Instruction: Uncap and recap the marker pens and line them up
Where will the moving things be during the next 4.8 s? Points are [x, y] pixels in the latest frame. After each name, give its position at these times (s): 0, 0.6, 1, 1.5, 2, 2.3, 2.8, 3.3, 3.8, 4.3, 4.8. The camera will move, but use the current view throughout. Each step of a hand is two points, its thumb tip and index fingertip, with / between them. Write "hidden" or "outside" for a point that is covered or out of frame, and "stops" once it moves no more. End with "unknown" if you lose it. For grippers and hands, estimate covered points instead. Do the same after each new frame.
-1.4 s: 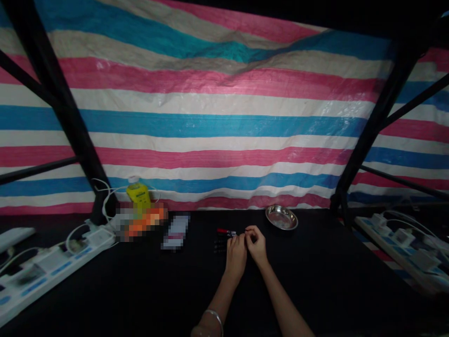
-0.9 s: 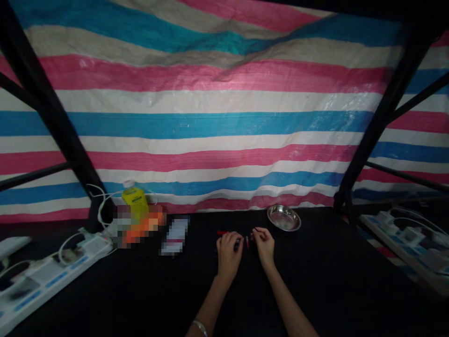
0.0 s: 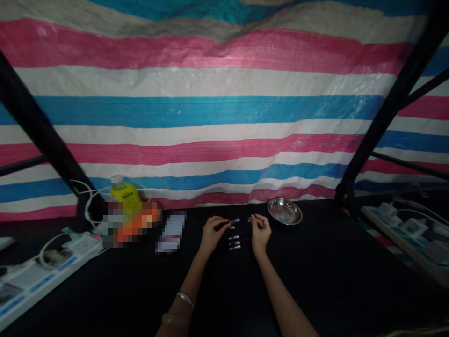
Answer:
red marker pen: [229, 226] hidden hidden hidden [228, 228] [226, 229] [225, 228] [225, 228] [221, 228] [218, 228] [226, 227]
black marker pen: [234, 221] [241, 223] [240, 223] [239, 223] [245, 220] [237, 225] [228, 238] [227, 234] stops
red marker cap: [249, 240] hidden hidden hidden hidden hidden hidden [251, 239] [247, 235] [255, 231] [251, 233]
left hand: [229, 224]/[230, 221] [237, 228]/[238, 223] [238, 228]/[238, 222] [233, 226]/[234, 221] [230, 226]/[231, 225] [225, 230]/[224, 229] [216, 236]/[216, 234] [212, 231]/[216, 229] [244, 235]/[246, 231] [247, 239]/[247, 236] [219, 225]/[220, 224]
right hand: [252, 216]/[255, 216] [255, 216]/[258, 217] [248, 219]/[247, 219] [248, 219]/[249, 219] [251, 217]/[252, 220] [245, 220]/[246, 222] [239, 229]/[240, 231] [253, 242]/[253, 236] [250, 235]/[249, 234] [256, 229]/[255, 231] [253, 235]/[252, 231]

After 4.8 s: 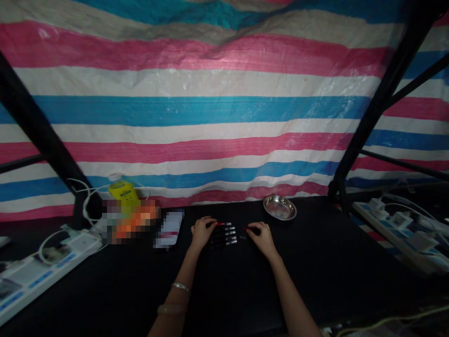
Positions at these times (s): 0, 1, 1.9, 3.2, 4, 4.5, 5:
red marker pen: [222, 224] [213, 223] [234, 226] [221, 220] [225, 217] [226, 219] [223, 222]
red marker cap: [247, 228] [242, 230] [241, 224] [234, 217] [230, 215] hidden hidden
left hand: [215, 222]/[217, 221] [241, 231]/[244, 232] [235, 226]/[237, 227] [217, 221]/[218, 221] [226, 220]/[226, 216] [225, 223]/[227, 217] [217, 225]/[217, 222]
right hand: [249, 231]/[248, 227] [245, 230]/[244, 228] [245, 227]/[242, 225] [237, 217]/[235, 218] [233, 220]/[230, 211] [237, 216]/[235, 213] [235, 220]/[234, 219]

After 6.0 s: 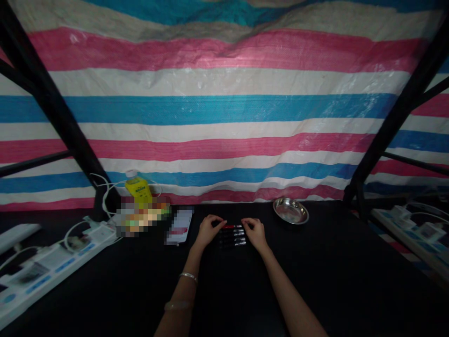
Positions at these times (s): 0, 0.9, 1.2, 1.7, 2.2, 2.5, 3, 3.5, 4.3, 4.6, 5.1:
left hand: [226, 221]/[224, 222] [131, 219]/[121, 219] [124, 222]/[123, 222] [120, 225]/[126, 228] [124, 223]/[126, 227] [120, 223]/[127, 229] [124, 222]/[127, 227] [125, 221]/[125, 226] [123, 222]/[127, 228] [134, 218]/[127, 226] [137, 216]/[127, 226]

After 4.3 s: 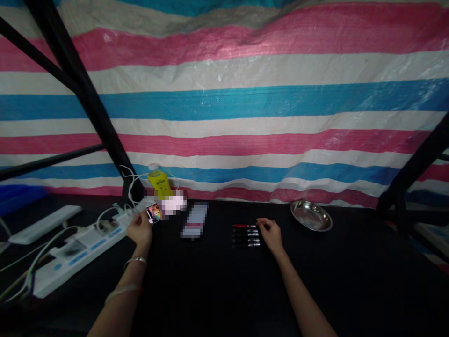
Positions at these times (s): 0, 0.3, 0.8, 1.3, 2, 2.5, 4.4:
left hand: [145, 211]/[148, 216] [154, 207]/[148, 215] [156, 206]/[148, 214] [143, 210]/[137, 212] [213, 204]/[211, 199] [151, 210]/[139, 206] [245, 218]/[239, 204]

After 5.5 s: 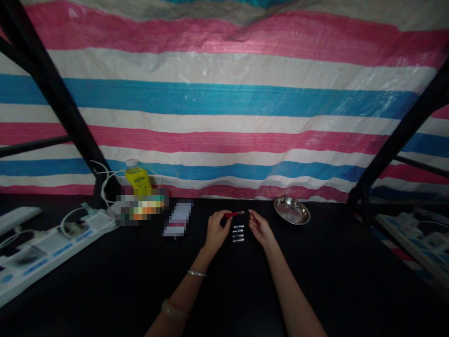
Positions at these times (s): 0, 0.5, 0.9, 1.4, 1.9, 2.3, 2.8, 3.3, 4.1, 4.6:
black marker pen: [235, 227] [235, 227] [235, 227] [232, 228] [240, 220] [239, 218] [238, 220] [238, 217] [235, 223] [235, 223]
left hand: [230, 218]/[232, 215] [224, 220]/[227, 218] [225, 219]/[229, 216] [227, 219]/[228, 215] [223, 211]/[225, 210] [236, 217]/[237, 211] [233, 216]/[236, 207] [232, 213]/[233, 211] [231, 218]/[233, 216] [228, 221]/[231, 219]
right hand: [252, 212]/[250, 211] [253, 219]/[248, 216] [252, 220]/[250, 215] [244, 227]/[242, 222] [248, 220]/[247, 218] [253, 216]/[253, 214] [246, 220]/[243, 219] [249, 219]/[247, 216] [257, 214]/[258, 214] [253, 220]/[252, 218]

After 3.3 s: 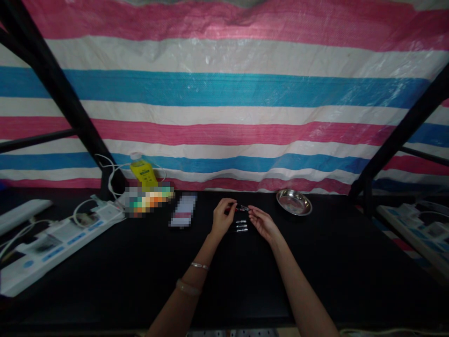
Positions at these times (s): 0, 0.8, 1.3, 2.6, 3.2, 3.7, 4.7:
black marker pen: [237, 222] [237, 222] [237, 222] [236, 222] [243, 212] stops
left hand: [236, 204]/[237, 203] [234, 209]/[236, 208] [232, 212]/[234, 211] [231, 211]/[231, 208] [224, 201]/[226, 201] [237, 206]/[237, 196] [246, 215]/[247, 209]
right hand: [252, 210]/[250, 207] [259, 205]/[261, 205] [256, 211]/[255, 209] [245, 218]/[243, 217] [249, 211]/[247, 212] [251, 211]/[249, 210] [252, 209]/[250, 210]

